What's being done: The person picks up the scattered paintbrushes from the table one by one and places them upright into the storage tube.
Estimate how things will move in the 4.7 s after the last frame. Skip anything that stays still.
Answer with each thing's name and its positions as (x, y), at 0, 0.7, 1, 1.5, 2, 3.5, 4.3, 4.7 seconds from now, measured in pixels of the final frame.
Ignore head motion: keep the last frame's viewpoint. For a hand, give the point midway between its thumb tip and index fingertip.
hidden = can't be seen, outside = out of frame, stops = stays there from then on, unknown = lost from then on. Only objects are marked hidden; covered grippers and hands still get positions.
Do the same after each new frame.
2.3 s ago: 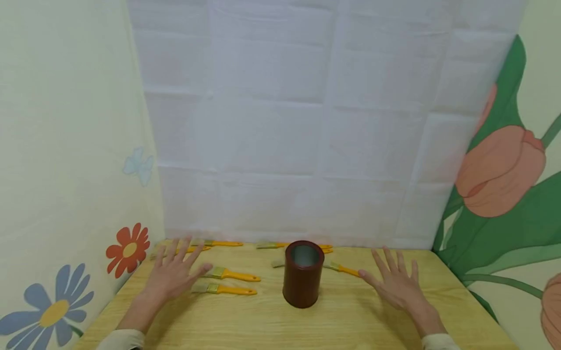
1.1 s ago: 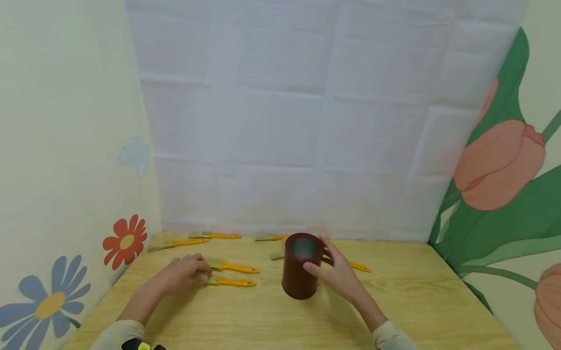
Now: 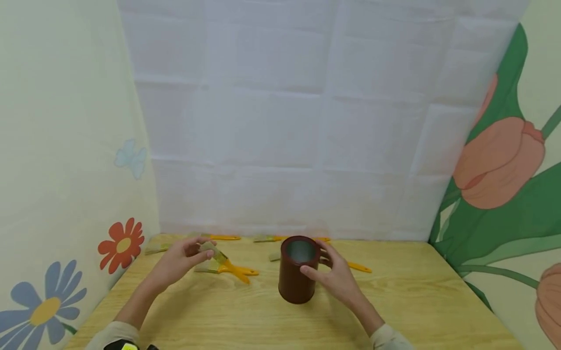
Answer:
yellow-handled paintbrush: (225, 262) (249, 219) (273, 224) (294, 249) (292, 247) (310, 251) stops
left hand: (205, 250) (224, 207) (250, 210) (281, 231) (279, 229) (203, 264) (201, 274) (206, 259)

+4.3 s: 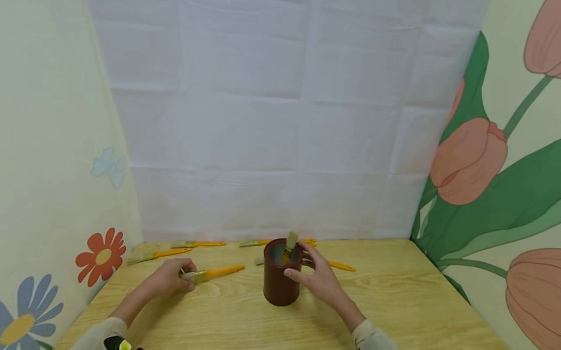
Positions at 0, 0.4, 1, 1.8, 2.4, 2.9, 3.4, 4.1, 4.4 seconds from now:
wide yellow-handled paintbrush: (211, 274) (214, 267) (217, 257) (231, 235) (264, 229) (270, 240) (275, 244) (281, 253) (281, 253)
left hand: (186, 282) (191, 266) (200, 247) (216, 223) (251, 216) (262, 221) (266, 228) (256, 229) (246, 231)

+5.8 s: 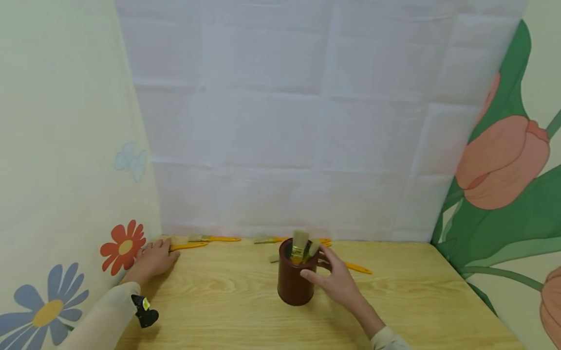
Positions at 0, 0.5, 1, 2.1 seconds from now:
yellow-handled paintbrush: (176, 247) (177, 248) (178, 249) (205, 223)
left hand: (166, 245) (153, 251) (154, 249) (188, 206)

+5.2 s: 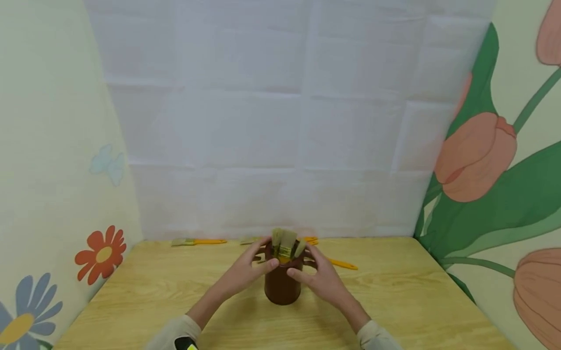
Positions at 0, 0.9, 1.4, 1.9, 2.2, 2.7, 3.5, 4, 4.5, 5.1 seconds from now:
yellow-handled paintbrush: (336, 262) (336, 262) (336, 262) (324, 261) (326, 264) (328, 260) (315, 208) (306, 215) (312, 211) (302, 227)
right hand: (283, 253) (298, 244) (315, 246) (312, 257) (311, 261) (313, 249) (309, 203) (302, 211) (307, 207) (295, 224)

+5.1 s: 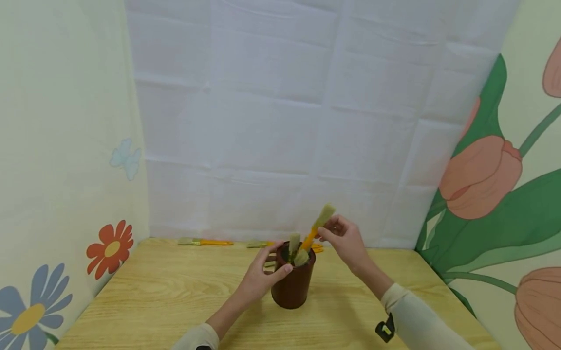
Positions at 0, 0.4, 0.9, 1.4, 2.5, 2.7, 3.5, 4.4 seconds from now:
yellow-handled paintbrush: (314, 232) (306, 243) (305, 249) stops
narrow yellow-handled paintbrush: (270, 263) (270, 263) (270, 263) (270, 263) (270, 263) (280, 262) (318, 257) (325, 220)
right hand: (310, 229) (300, 246) (303, 242) (310, 230) (289, 257) (292, 257) (310, 260) (312, 229)

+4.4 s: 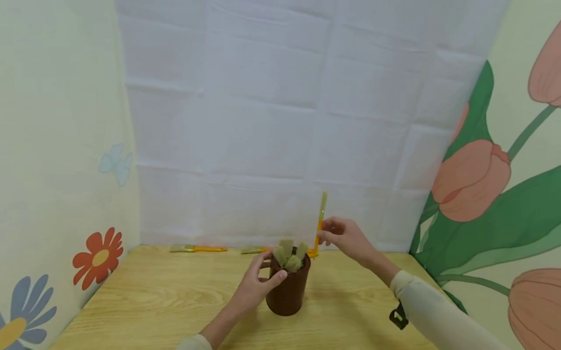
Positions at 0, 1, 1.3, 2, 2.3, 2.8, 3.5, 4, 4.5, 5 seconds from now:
narrow yellow-handled paintbrush: (320, 224) (306, 251) (304, 256) stops
narrow yellow-handled paintbrush: (312, 255) (312, 255) (312, 255) (312, 255) (312, 255) (312, 255) (314, 263) (315, 268) (319, 262) (321, 240)
right hand: (308, 234) (293, 260) (294, 257) (303, 239) (300, 238) (288, 255) (296, 268) (306, 272) (308, 265) (309, 237)

